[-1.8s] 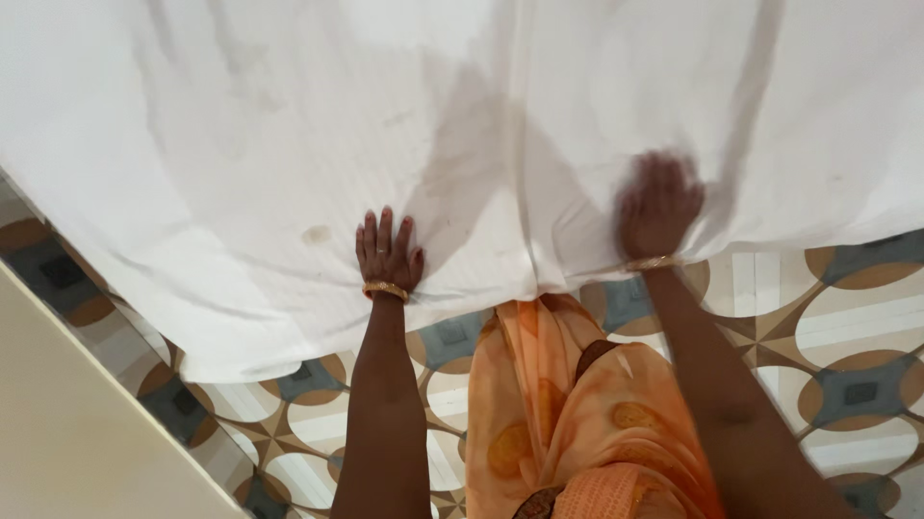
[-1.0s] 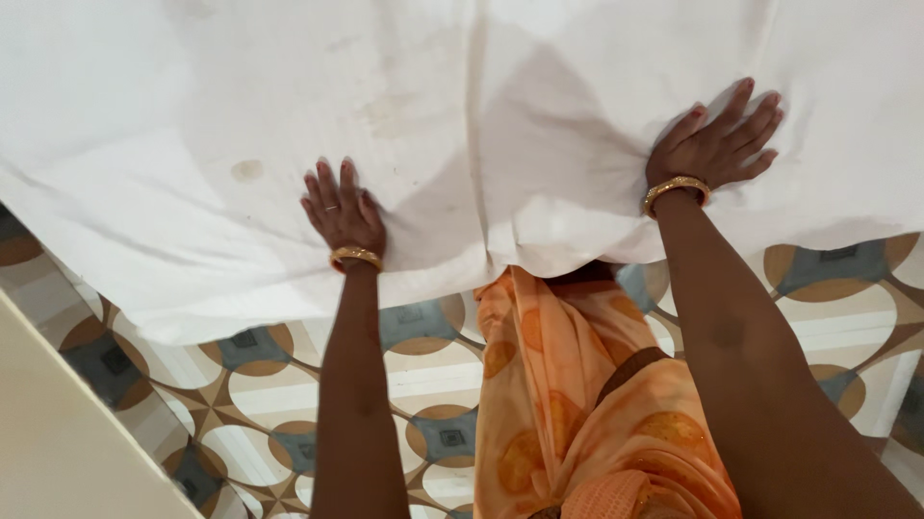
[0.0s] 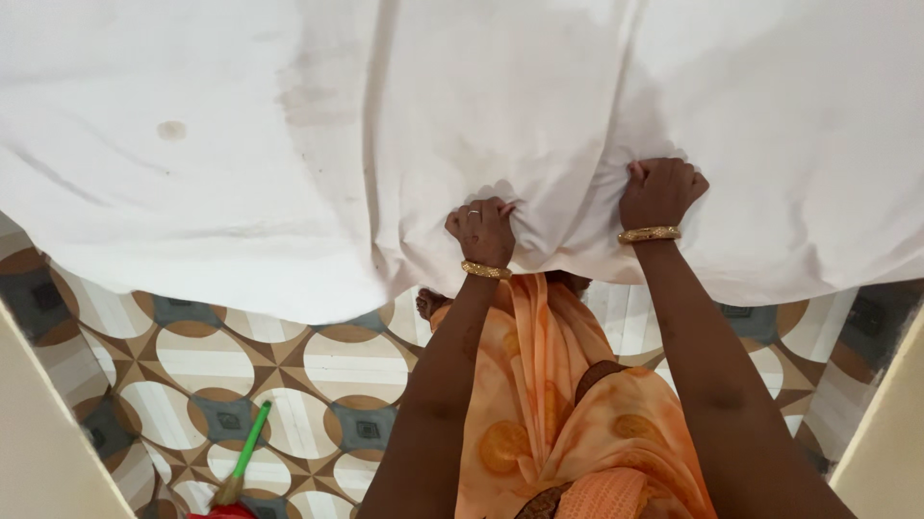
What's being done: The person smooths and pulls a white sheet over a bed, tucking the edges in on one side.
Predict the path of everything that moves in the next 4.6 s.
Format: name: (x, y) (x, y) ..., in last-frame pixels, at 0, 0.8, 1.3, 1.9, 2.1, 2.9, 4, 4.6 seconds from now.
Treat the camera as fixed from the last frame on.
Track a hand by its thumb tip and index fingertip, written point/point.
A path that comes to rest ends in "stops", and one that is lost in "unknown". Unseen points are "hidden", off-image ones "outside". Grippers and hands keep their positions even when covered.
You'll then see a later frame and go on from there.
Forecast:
white bed sheet: (455, 147) (488, 140) (531, 134) (551, 137) (561, 132) (558, 118) (575, 92) (621, 28)
left hand: (508, 202)/(500, 205) (645, 190)/(639, 176) (627, 157)/(626, 149) (620, 152)/(622, 147) (624, 156)/(625, 149) (621, 163)/(618, 157) (669, 274)/(656, 276) outside
right hand: (634, 163)/(642, 169) (694, 177)/(698, 182) (760, 175)/(801, 163) (907, 188)/(901, 195) (903, 182)/(912, 180) outside outside outside

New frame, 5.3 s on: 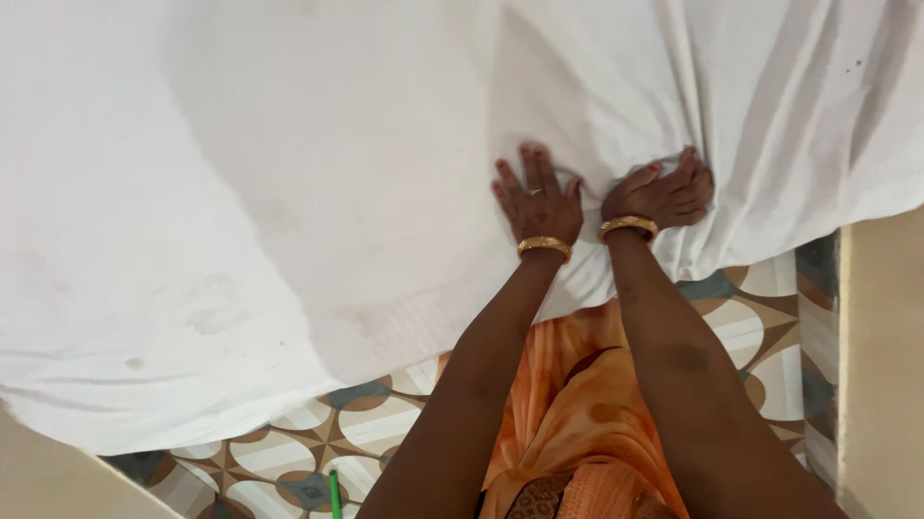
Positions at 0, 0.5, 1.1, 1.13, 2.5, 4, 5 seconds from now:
white bed sheet: (411, 180) (492, 168) (529, 164) (529, 166) (546, 166) (553, 251) (610, 225)
left hand: (566, 180)/(525, 151) (576, 181)/(551, 146) (573, 178)/(551, 146) (572, 179)/(551, 146) (569, 181)/(550, 148) (775, 287)/(768, 231) (697, 209)/(683, 176)
right hand: (660, 164)/(695, 152) (651, 177)/(689, 156) (912, 112)/outside (916, 112)/outside (796, 178)/(828, 143) (873, 109)/outside (914, 175)/outside

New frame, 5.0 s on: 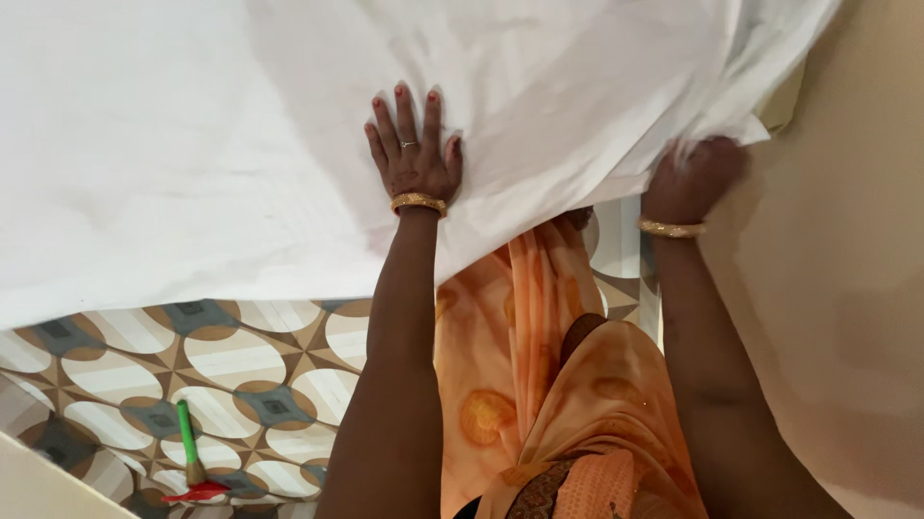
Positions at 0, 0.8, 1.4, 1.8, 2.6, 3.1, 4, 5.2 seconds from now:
white bed sheet: (368, 141) (377, 145) (372, 143) (364, 132) (370, 139) (386, 150) (402, 158) (397, 118)
left hand: (454, 136)/(432, 90) (455, 134)/(433, 90) (453, 133)/(431, 89) (455, 136)/(433, 91) (498, 186)/(483, 158) (498, 200)/(493, 196) (500, 124)/(479, 84) (357, 104)/(306, 97)
right hand: (684, 143)/(703, 150) (773, 193)/(798, 187) (758, 156)/(773, 158) (748, 143)/(787, 136) (750, 149)/(768, 124) (799, 151)/(815, 141) (582, 119)/(617, 57) outside

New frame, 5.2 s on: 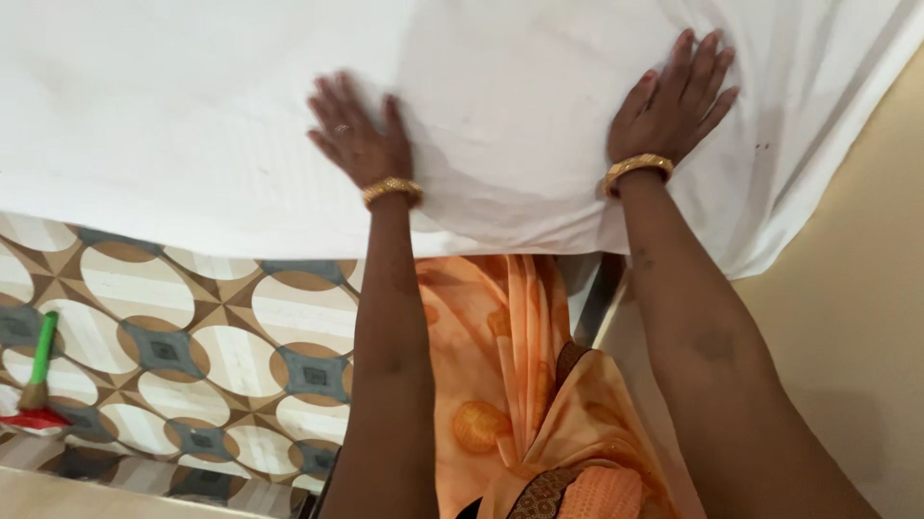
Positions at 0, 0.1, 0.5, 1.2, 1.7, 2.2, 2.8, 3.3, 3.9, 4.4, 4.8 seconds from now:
white bed sheet: (433, 130) (438, 125) (429, 106) (402, 27) outside outside outside (406, 7) outside outside outside
left hand: (398, 100)/(351, 73) (384, 72)/(330, 55) (563, 84)/(534, 25) (516, 35)/outside (513, 44)/outside (509, 53)/(460, 6) (510, 60)/(463, 14) (510, 61)/(462, 16) (516, 57)/outside outside (645, 14)/outside
right hand: (652, 75)/(691, 30) (652, 75)/(689, 30) (653, 80)/(689, 37) (650, 87)/(687, 46) (672, 58)/(691, 48) outside outside (554, 59)/(594, 1) outside outside outside

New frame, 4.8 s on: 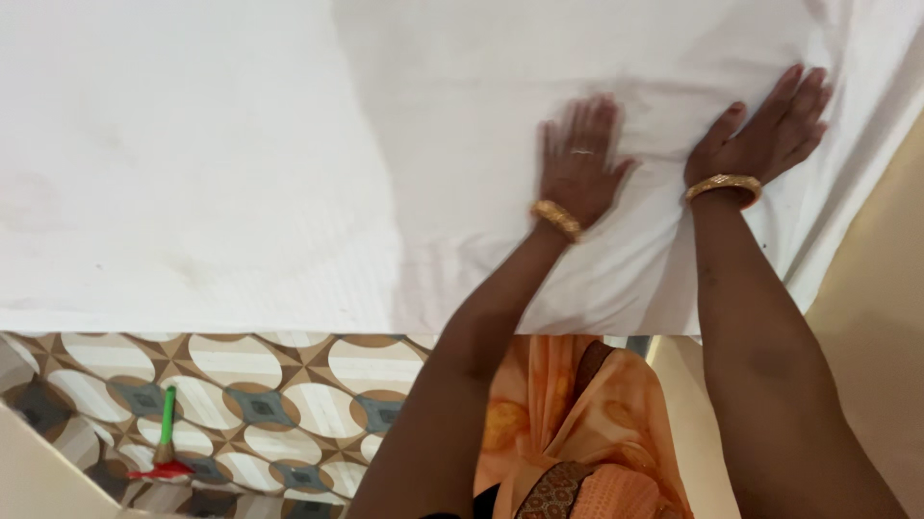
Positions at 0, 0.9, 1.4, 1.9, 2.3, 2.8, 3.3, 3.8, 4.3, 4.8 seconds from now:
white bed sheet: (430, 167) (447, 128) (454, 97) (464, 98) (460, 107) (463, 119) (466, 165) (441, 187) (440, 195) (454, 192)
left hand: (634, 163)/(607, 105) (575, 54)/(534, 5) (566, 62)/(529, 18) (565, 67)/(532, 23) (566, 67)/(533, 23) (566, 63)/(532, 17) (575, 52)/outside (655, 352)/(686, 317) (628, 288)/(643, 254) (624, 284)/(641, 254)

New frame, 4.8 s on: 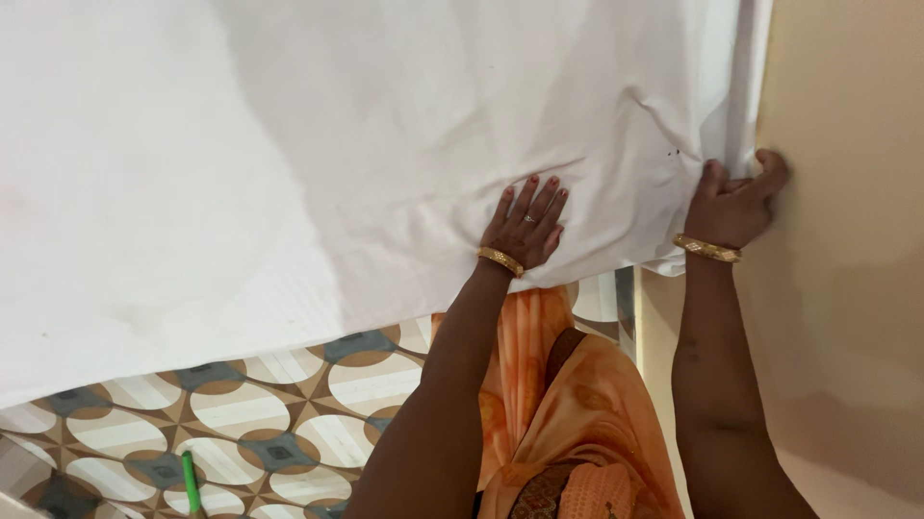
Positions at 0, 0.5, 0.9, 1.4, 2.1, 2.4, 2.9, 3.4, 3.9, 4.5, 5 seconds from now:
white bed sheet: (361, 173) (362, 175) (356, 176) (354, 182) (349, 167) (340, 168) (338, 168) (324, 158) (292, 125) (253, 71) (234, 3)
left hand: (558, 226)/(563, 190) (558, 226)/(564, 190) (558, 225)/(564, 191) (559, 227)/(565, 191) (558, 224)/(564, 190) (558, 227)/(564, 191) (560, 228)/(564, 191) (538, 233)/(528, 182) (231, 101)/(163, 96) outside outside
right hand: (725, 170)/(763, 158) (709, 175)/(748, 161) (678, 119)/(743, 118) (649, 196)/(713, 166) (658, 112)/(735, 78) (625, 101)/(733, 84) (572, 26)/outside outside outside outside outside

